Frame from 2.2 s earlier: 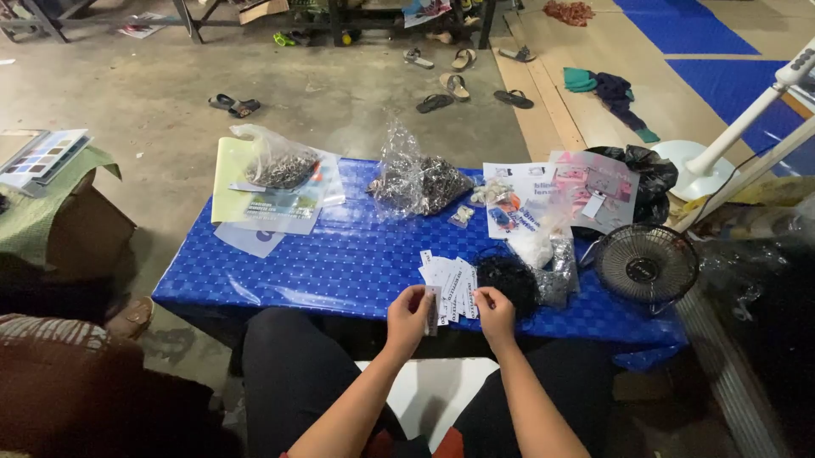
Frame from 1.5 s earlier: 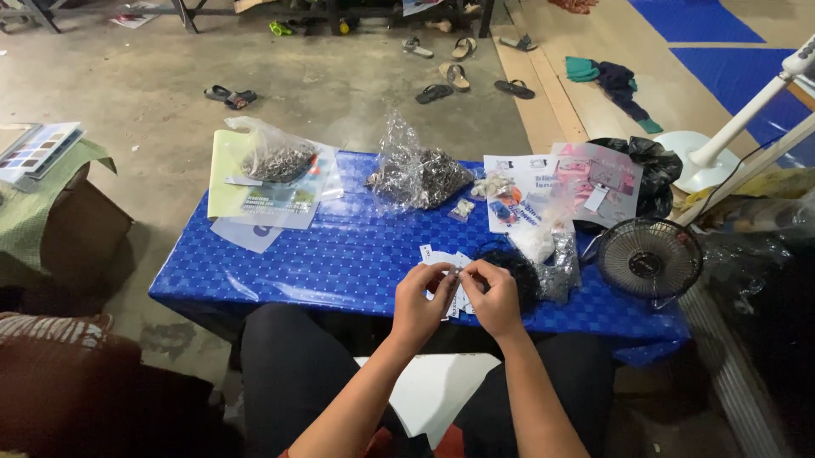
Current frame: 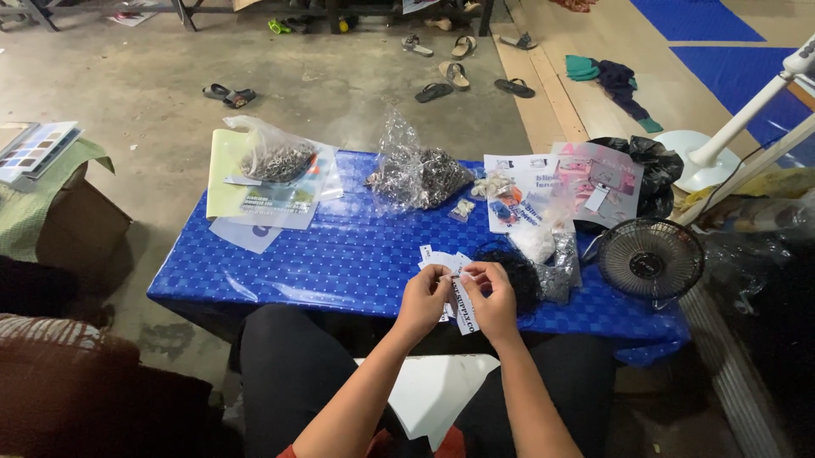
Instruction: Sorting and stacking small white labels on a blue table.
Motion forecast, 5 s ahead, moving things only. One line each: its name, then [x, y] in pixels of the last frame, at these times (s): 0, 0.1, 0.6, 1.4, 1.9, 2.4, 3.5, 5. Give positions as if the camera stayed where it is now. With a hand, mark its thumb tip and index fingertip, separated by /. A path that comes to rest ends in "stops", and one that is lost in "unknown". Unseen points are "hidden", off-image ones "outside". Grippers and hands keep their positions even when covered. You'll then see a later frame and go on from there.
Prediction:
white printed label: [465, 305] [465, 306] [466, 305] [458, 306] [455, 308] [464, 303] [472, 295] [483, 285]
left hand: [449, 279]/[455, 279] [447, 278]/[452, 277] [456, 277]/[464, 269] [450, 276]/[456, 272] [449, 278]/[457, 274] [457, 278]/[464, 269] [407, 259]/[408, 260] [443, 293]/[448, 288]
right hand: [460, 275]/[464, 273] [462, 274]/[465, 274] [461, 274]/[464, 278] [458, 272]/[459, 276] [456, 276]/[457, 278] [462, 275]/[463, 276] [465, 284]/[467, 266] [486, 271]/[491, 267]

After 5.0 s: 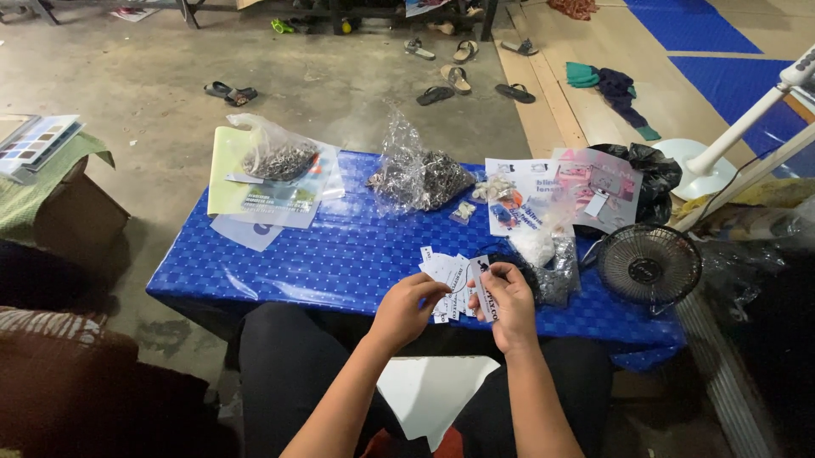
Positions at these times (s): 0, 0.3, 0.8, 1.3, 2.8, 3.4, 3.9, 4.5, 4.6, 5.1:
white printed label: [483, 288] [491, 284] [488, 279] [483, 282] hidden [442, 322] [463, 281] [475, 273] [473, 273] [466, 274]
left hand: [443, 295]/[448, 291] [438, 298]/[447, 292] [442, 297]/[443, 293] [465, 286]/[477, 285] [477, 308]/[495, 303] [454, 270]/[460, 264] [449, 277]/[457, 267] [452, 279]/[456, 276] [447, 277]/[451, 274] [453, 287]/[458, 281]
right hand: [486, 274]/[491, 270] [493, 273]/[496, 268] [491, 279]/[492, 264] [472, 286]/[475, 272] [468, 299]/[462, 285] [456, 315]/[452, 311] [475, 290]/[477, 279] [479, 282]/[488, 276] [478, 283]/[487, 277] [470, 284]/[479, 280]

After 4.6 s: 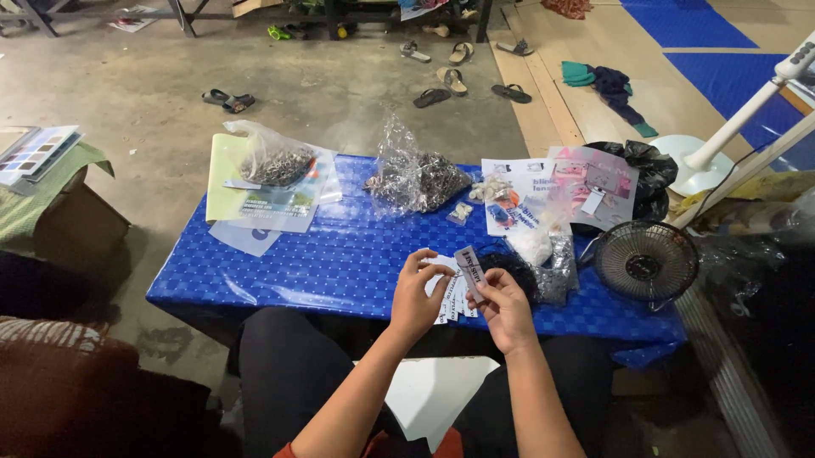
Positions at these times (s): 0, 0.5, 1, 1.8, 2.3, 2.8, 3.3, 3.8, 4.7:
white printed label: [471, 274] [465, 275] [455, 282] [376, 279] [371, 273] stops
left hand: [445, 278]/[449, 275] [451, 288]/[457, 282] [451, 292]/[448, 288] [370, 287]/[364, 274] [373, 287]/[370, 273] [446, 318]/[449, 294] [439, 305]/[439, 292] [437, 301]/[431, 296] [431, 300]/[428, 297]
right hand: [476, 283]/[485, 277] [469, 285]/[478, 281] [461, 290]/[468, 287] [481, 301]/[481, 299] [479, 303]/[479, 301] [485, 305]/[486, 300] [487, 306]/[498, 291] [492, 304]/[496, 289] [452, 322]/[453, 294]

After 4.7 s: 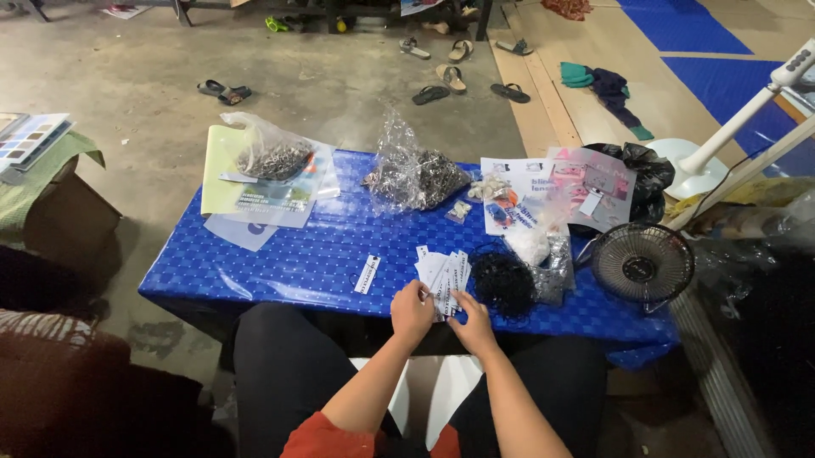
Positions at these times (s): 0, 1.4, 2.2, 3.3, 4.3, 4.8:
white printed label: [430, 300] [431, 305] [433, 308] [422, 300] [400, 293] [422, 300]
thin black string: hidden hidden hidden hidden [491, 292] [474, 295]
left hand: [429, 299]/[426, 296] [438, 325]/[432, 301] [433, 316]/[422, 289] [434, 313]/[438, 310] [418, 299]/[419, 302] [433, 314]/[433, 319]
right hand: [449, 321]/[451, 293] [494, 295]/[489, 286] [465, 298]/[458, 293] [474, 293]/[466, 289] [495, 295]/[490, 290] [435, 317]/[431, 314]

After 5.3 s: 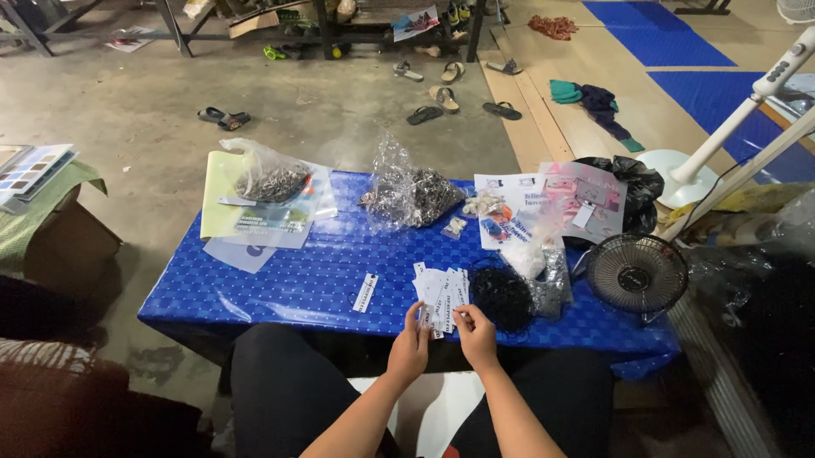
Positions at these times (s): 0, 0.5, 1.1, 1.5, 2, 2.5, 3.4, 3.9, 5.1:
white printed label: [424, 318] [438, 326] [440, 327] [436, 331] [430, 333] [411, 324] [426, 330] stops
thin black string: [453, 312] [446, 319] [445, 322] [444, 324] [443, 326] [440, 316] hidden hidden hidden
left hand: [427, 328]/[422, 304] [431, 338]/[441, 317] [432, 345]/[444, 317] [434, 340]/[440, 326] [437, 333]/[430, 332] [420, 319]/[420, 326] [434, 331]/[432, 339] [432, 327]/[428, 326] [420, 333]/[425, 324]
right hand: [454, 313]/[454, 313] [445, 320]/[445, 324] [446, 323]/[444, 325] [440, 325]/[438, 327] [446, 320]/[450, 320] [472, 310]/[474, 309] [458, 328]/[452, 304] [438, 332]/[438, 333] [429, 341]/[433, 350]

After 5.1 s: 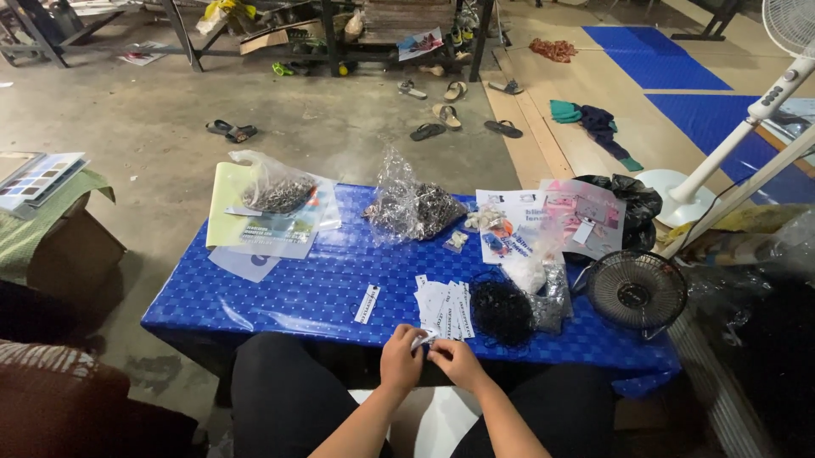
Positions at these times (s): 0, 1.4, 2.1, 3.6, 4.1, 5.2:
white printed label: [424, 340] [442, 339] [411, 320] [372, 305] stops
thin black string: hidden hidden [438, 329] [371, 304] stops
left hand: [420, 345]/[424, 336] [439, 342]/[443, 339] [411, 321]/[411, 318] [412, 321]/[405, 305] [440, 359]/[447, 337] [419, 342]/[419, 333]
right hand: [428, 353]/[432, 362] [457, 333]/[453, 339] [457, 332]/[456, 338] [462, 330]/[458, 333] [483, 338]/[490, 317] [487, 323]/[485, 305]

